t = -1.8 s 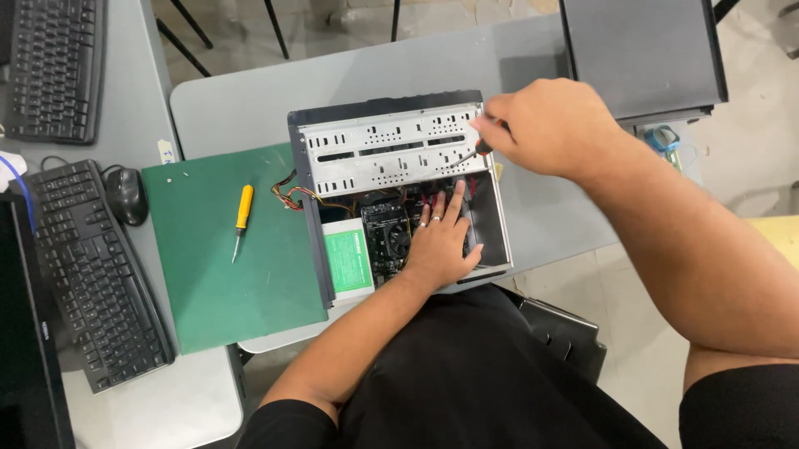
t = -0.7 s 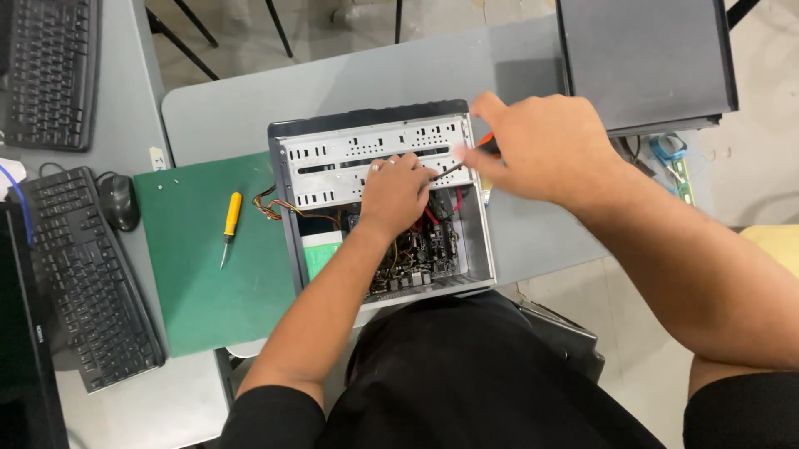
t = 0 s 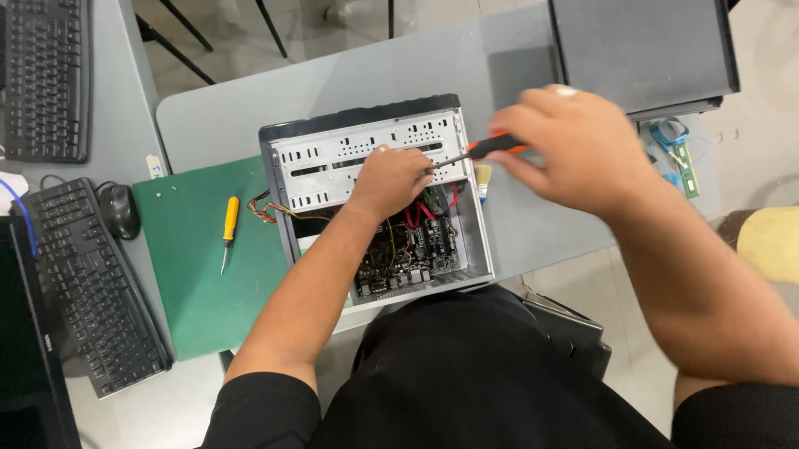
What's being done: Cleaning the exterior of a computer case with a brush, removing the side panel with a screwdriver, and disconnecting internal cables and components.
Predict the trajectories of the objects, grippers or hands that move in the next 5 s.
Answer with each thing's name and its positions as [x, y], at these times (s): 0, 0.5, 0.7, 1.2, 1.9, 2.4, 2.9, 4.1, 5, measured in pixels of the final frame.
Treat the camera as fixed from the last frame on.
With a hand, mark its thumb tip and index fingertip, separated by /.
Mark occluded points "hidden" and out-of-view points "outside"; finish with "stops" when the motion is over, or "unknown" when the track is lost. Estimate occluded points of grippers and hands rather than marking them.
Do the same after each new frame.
orange and black screwdriver: [476, 151] [567, 179] [565, 201] [553, 212] [542, 215] [530, 231] [525, 225] [511, 235] [503, 249]
left hand: [429, 177]/[428, 174] [429, 174]/[428, 172] [432, 178]/[426, 171] [432, 180]/[425, 174] [439, 163]/[424, 173] [230, 224]/[229, 222] [194, 255]/[191, 249] [294, 294]/[305, 289] [468, 194]/[451, 200]
right hand: [495, 156]/[501, 134] [608, 181]/[608, 176] [604, 204]/[600, 204] [585, 219]/[582, 220] [571, 224]/[568, 226] [553, 239]/[547, 245] [549, 236]/[540, 246] [527, 245]/[520, 259] [527, 248]/[513, 266]

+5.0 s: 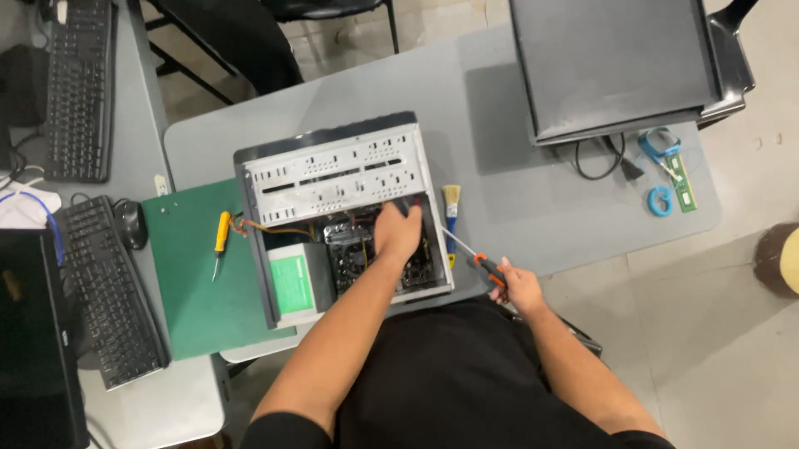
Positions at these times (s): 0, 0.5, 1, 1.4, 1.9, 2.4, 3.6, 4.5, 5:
orange and black screwdriver: [481, 258] [477, 257] [476, 249] [481, 251] [483, 258] hidden [498, 259] [475, 191] [393, 167]
hard drive with blue and white label: [402, 207] [397, 213] [399, 220] [389, 242] [245, 265] [169, 218] [221, 189] stops
left hand: [415, 205]/[405, 211] [411, 226]/[402, 232] [405, 240]/[401, 244] [379, 242]/[373, 244] [213, 291]/[240, 269] [174, 233]/[184, 227] [225, 261]/[243, 271] [256, 239]/[258, 233] [293, 251]/[286, 237]
right hand: [503, 258]/[492, 276] [502, 257]/[490, 274] [500, 252]/[489, 268] [505, 255]/[491, 268] [499, 258]/[487, 266] [496, 270]/[487, 284] [509, 256]/[504, 265] [512, 184]/[512, 173] [402, 148]/[409, 144]

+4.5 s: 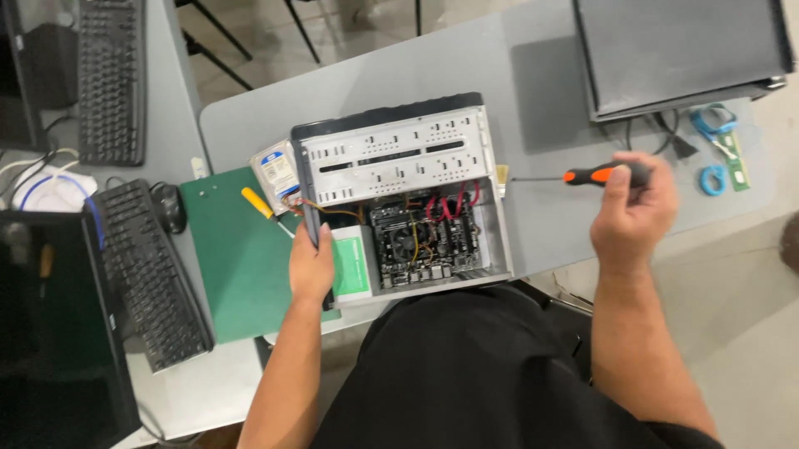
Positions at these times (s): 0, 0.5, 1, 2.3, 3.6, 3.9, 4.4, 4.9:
orange and black screwdriver: [572, 177] [495, 152] [505, 168] [485, 199] [477, 271] [448, 254] [530, 222] [573, 219]
red SATA cable: [447, 206] [447, 206] [447, 204] [359, 219] [404, 224] [405, 218] [489, 224] [491, 223]
left hand: [322, 227]/[319, 221] [360, 239]/[354, 225] [480, 226]/[476, 218] [374, 231]/[404, 237] [435, 280]/[441, 282] [432, 268]/[422, 269] [418, 269]/[396, 290] [396, 286]/[363, 298]
right hand: [620, 170]/[614, 159] [511, 132]/[513, 128] [519, 164]/[520, 151] [470, 226]/[472, 186] [461, 241]/[465, 284] [441, 234]/[465, 272] [518, 190]/[538, 224] [575, 157]/[585, 209]

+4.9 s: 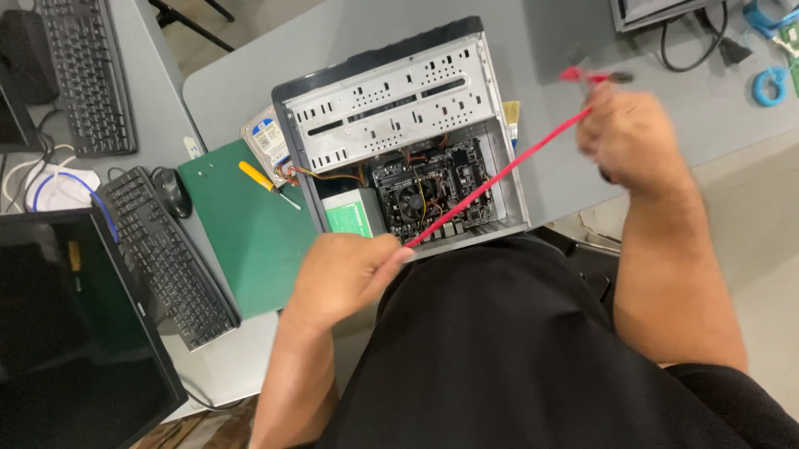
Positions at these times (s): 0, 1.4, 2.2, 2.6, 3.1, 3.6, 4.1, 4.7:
orange and black screwdriver: [602, 156] hidden [457, 201] [427, 248] [398, 223] [391, 233] [419, 247] [469, 272]
red SATA cable: [506, 171] [495, 152] [374, 174] [351, 235] [330, 246] [443, 206] [401, 253] [385, 295]
left hand: [404, 252]/[371, 267] [321, 265]/[311, 287] [365, 132]/[392, 135] [278, 132]/[281, 158] [157, 198]/[224, 234] [430, 377]/[388, 343] [404, 378]/[374, 362] [349, 441]/[311, 418]
right hand: [602, 78]/[616, 141] [692, 61]/[676, 103] [427, 233]/[458, 223] [398, 266]/[446, 265] [385, 227]/[430, 236] [406, 216]/[430, 262] [403, 225]/[447, 256] [447, 192]/[471, 238]

